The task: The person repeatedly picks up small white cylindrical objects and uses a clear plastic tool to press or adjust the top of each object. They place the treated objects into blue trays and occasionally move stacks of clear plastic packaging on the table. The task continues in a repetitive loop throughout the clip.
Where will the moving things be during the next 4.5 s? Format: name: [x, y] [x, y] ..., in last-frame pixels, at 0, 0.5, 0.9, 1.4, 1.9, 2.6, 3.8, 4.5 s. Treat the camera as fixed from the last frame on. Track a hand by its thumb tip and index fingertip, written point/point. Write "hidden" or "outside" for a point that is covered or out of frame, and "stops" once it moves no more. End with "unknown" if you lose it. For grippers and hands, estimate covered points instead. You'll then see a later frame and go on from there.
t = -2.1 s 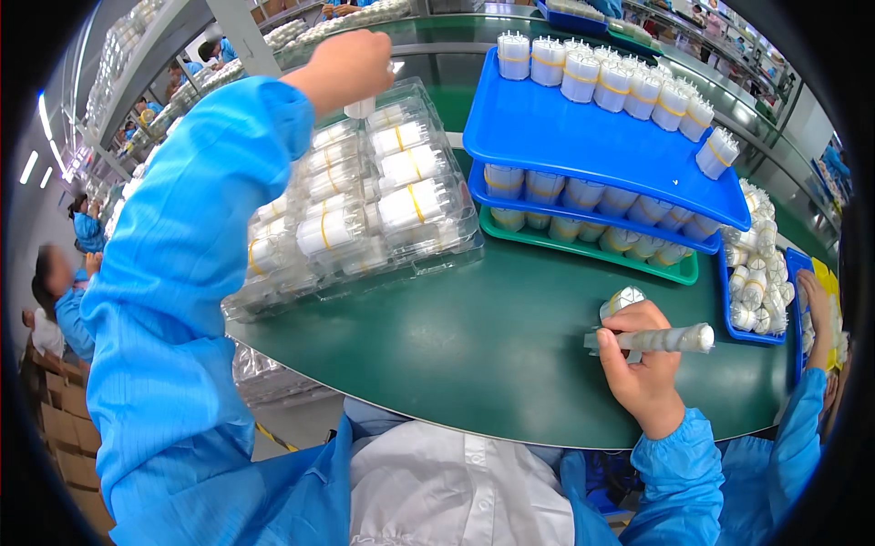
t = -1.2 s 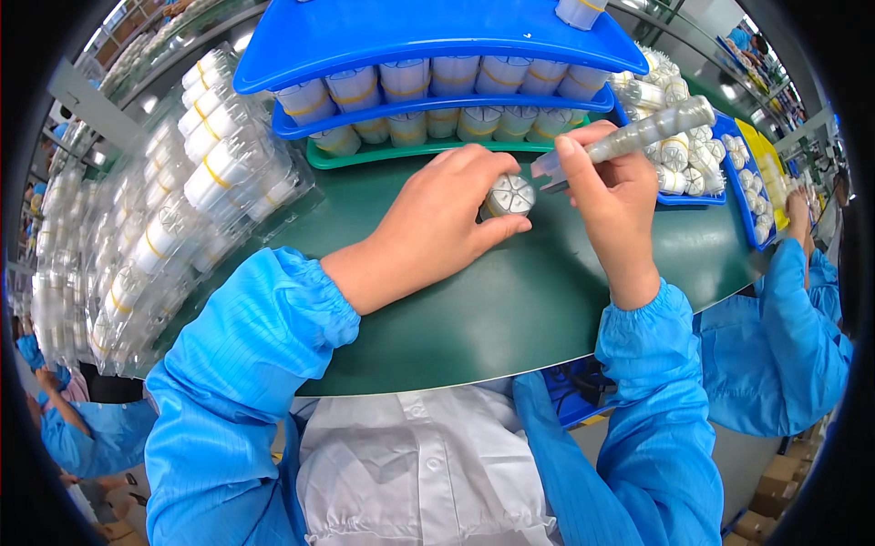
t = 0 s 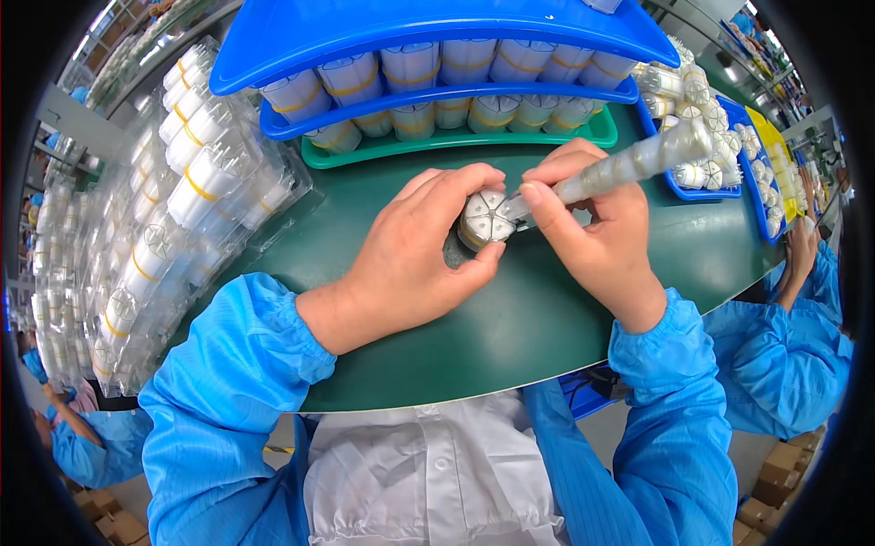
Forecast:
clear plastic pressing tool: [610, 171] [614, 163] [622, 161] [622, 167] [604, 157] [509, 170] [559, 133] [554, 184]
white cylindrical bundle with yellow band: [485, 221] [493, 222] [488, 217] [488, 215] [491, 219] hidden [408, 166] [408, 166]
white cylindrical bundle with yellow band: outside outside outside outside outside outside [403, 254] [432, 259]
left hand: [489, 244]/[500, 178] [492, 248]/[501, 170] [488, 245]/[495, 160] [486, 244]/[493, 155] [487, 245]/[504, 160] [520, 131]/[541, 82] [430, 284]/[427, 221] [447, 293]/[437, 224]
right hand: [526, 189]/[529, 182] [533, 184]/[537, 180] [541, 176]/[544, 173] [539, 179]/[542, 174] [532, 178]/[534, 172] [486, 207]/[505, 197] [490, 187]/[497, 184] [457, 220]/[467, 215]

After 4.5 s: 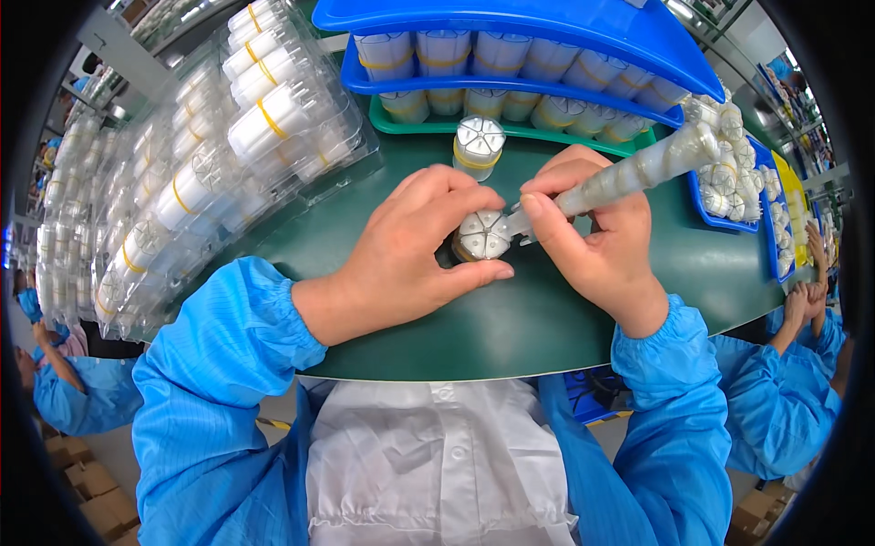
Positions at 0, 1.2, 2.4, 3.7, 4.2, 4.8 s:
clear plastic pressing tool: [612, 182] [613, 175] [608, 178] [610, 158] [603, 174] [592, 187]
white cylindrical bundle with yellow band: [479, 146] [479, 146] [479, 146] hidden [228, 42] hidden
white cylindrical bundle with yellow band: [481, 238] [482, 229] [491, 230] hidden [250, 108] hidden
left hand: [493, 271]/[497, 203] [484, 259]/[494, 176] [483, 255]/[494, 169] [486, 169]/[476, 124] [240, 50]/[221, 9] [214, 7]/[195, 23]
right hand: [522, 200]/[531, 197] [526, 193]/[530, 194] [524, 195]/[528, 193] [547, 163]/[554, 168] [542, 179]/[555, 178] [532, 192]/[547, 186]

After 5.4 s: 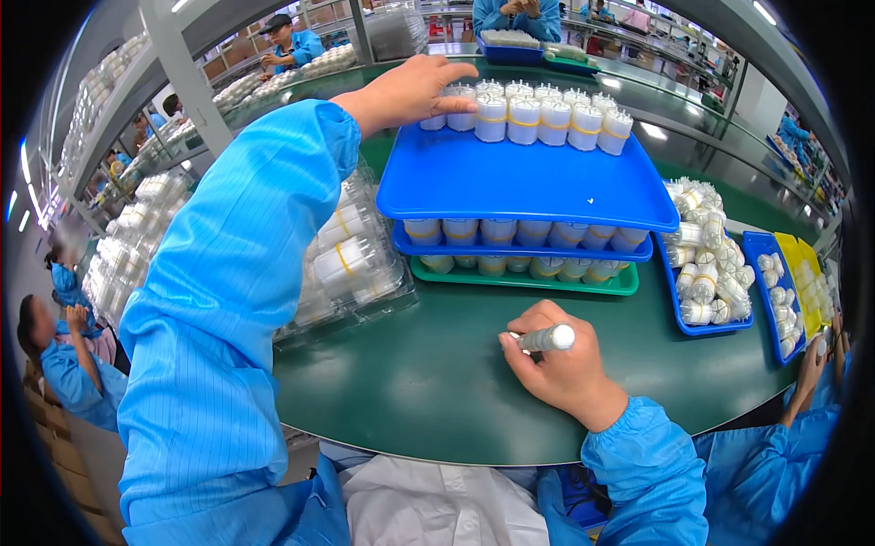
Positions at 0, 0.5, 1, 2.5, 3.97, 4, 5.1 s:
clear plastic pressing tool: [544, 340] [585, 317] [590, 291] [573, 333] [582, 324] [582, 322] [608, 296]
white cylindrical bundle with yellow band: [432, 116] [419, 139] hidden [487, 297] [487, 297] [487, 297] hidden
white cylindrical bundle with yellow band: [461, 109] [466, 119] [494, 297] [483, 362] [488, 360] [488, 360] [431, 305]
left hand: [468, 107]/[467, 72] [454, 116]/[444, 78] [493, 320]/[496, 273] [484, 388]/[497, 330] [481, 383]/[500, 323] [482, 383]/[501, 324] [501, 326]/[515, 287]
right hand: [505, 338]/[519, 336] [526, 314]/[541, 315] [538, 301]/[547, 300] [507, 344]/[513, 342] [521, 333]/[525, 331] [518, 335]/[522, 333] [547, 302]/[551, 301]

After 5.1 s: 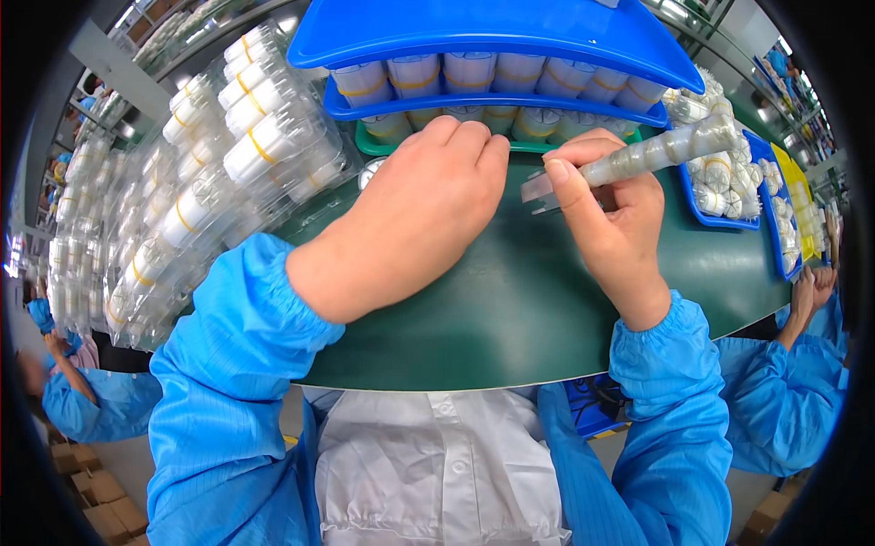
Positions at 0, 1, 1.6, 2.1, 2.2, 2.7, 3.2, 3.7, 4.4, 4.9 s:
clear plastic pressing tool: [632, 161] [623, 192] [635, 181] [621, 188] [620, 182] [621, 185] [622, 182] [617, 186] [595, 179] [589, 182]
white cylindrical bundle with yellow band: hidden [509, 229] [509, 237] [506, 232] [506, 231] [507, 231] [510, 233] [376, 257] [358, 283] hidden
white cylindrical bundle with yellow band: [372, 175] [372, 175] [372, 175] [372, 175] [372, 175] [372, 175] [372, 175] [372, 175] [376, 205] hidden
left hand: [485, 205]/[499, 151] [518, 263]/[515, 201] [510, 260]/[522, 197] [499, 254]/[521, 179] [494, 249]/[518, 177] [494, 250]/[519, 172] [508, 260]/[530, 179] [384, 275]/[385, 195] [378, 225]/[345, 171] [190, 106]/[175, 104]
right hand: [549, 167]/[552, 166] [539, 206]/[547, 210] [553, 191]/[560, 197] [540, 198]/[545, 202] [544, 196]/[548, 200] [541, 197]/[546, 201] [541, 197]/[547, 199] [541, 192]/[547, 199] [542, 186]/[551, 192] [537, 188]/[548, 192]

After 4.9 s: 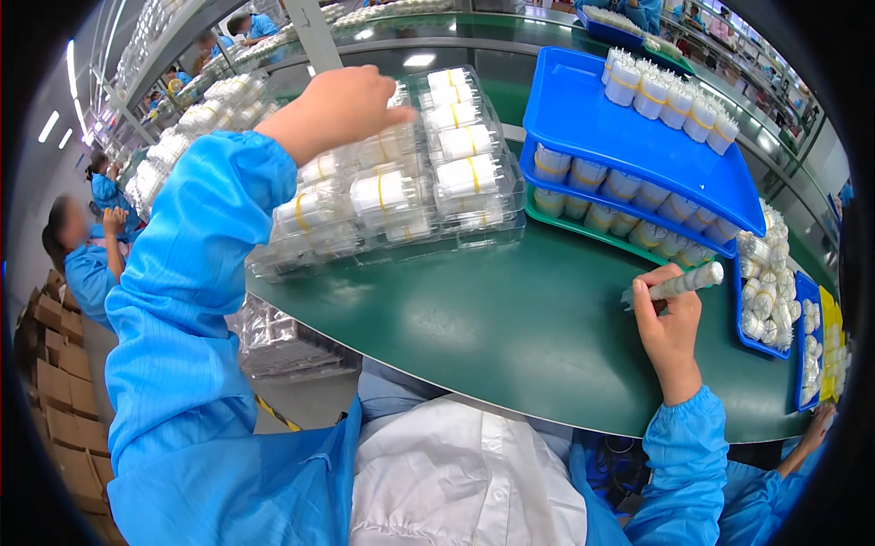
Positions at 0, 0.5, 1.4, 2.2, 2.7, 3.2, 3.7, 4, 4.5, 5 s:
clear plastic pressing tool: [673, 287] [660, 310] [627, 329] [686, 283] [682, 311] [675, 334] [689, 313] [677, 317] stops
white cylindrical bundle with yellow band: [622, 83] [622, 83] [616, 94] [617, 189] [606, 271] stops
white cylindrical bundle with yellow band: [649, 96] [649, 96] [649, 98] [607, 271] [574, 318] [577, 327] [582, 327] stops
left hand: [397, 104]/[376, 94] [422, 66]/[408, 59] [656, 109]/[648, 66] [595, 294]/[605, 242] [567, 345]/[586, 296] [576, 354]/[591, 304] [571, 346]/[601, 307] [574, 348]/[606, 303] [574, 351]/[609, 291] [573, 350]/[607, 299]
right hand: [637, 282]/[644, 287] [620, 297]/[631, 298] [611, 308]/[623, 307] [639, 278]/[649, 279] [619, 307]/[628, 302] [604, 321]/[619, 327] [621, 310]/[629, 311] [609, 314]/[617, 314] [616, 309]/[622, 308] [617, 309]/[624, 307]

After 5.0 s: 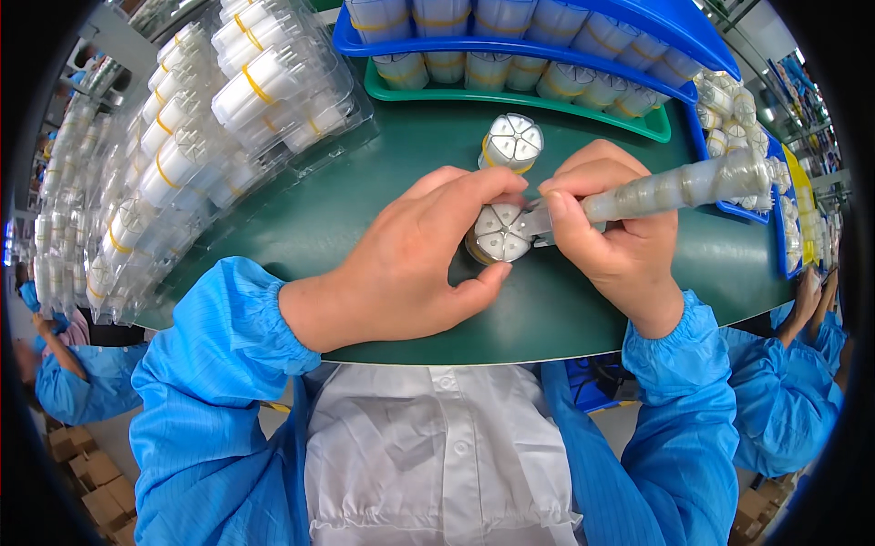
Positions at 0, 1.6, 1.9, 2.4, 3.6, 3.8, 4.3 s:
clear plastic pressing tool: [645, 195] [680, 147] [671, 177] [682, 175] [666, 172] [665, 169] [665, 181]
white cylindrical bundle with yellow band: [511, 145] [542, 159] [527, 206] [530, 205] [536, 207] stops
white cylindrical bundle with yellow band: [500, 233] [394, 159] stops
left hand: [496, 265]/[524, 186] [526, 190]/[555, 111] [533, 240]/[554, 142] [531, 231]/[549, 160] [524, 235]/[552, 151] [526, 232]/[544, 144] [523, 231]/[560, 145]
right hand: [544, 198]/[554, 195] [598, 137]/[602, 142] [576, 171]/[588, 177] [586, 167]/[596, 169] [578, 172]/[585, 175] [581, 168]/[589, 170] [575, 175]/[584, 180]

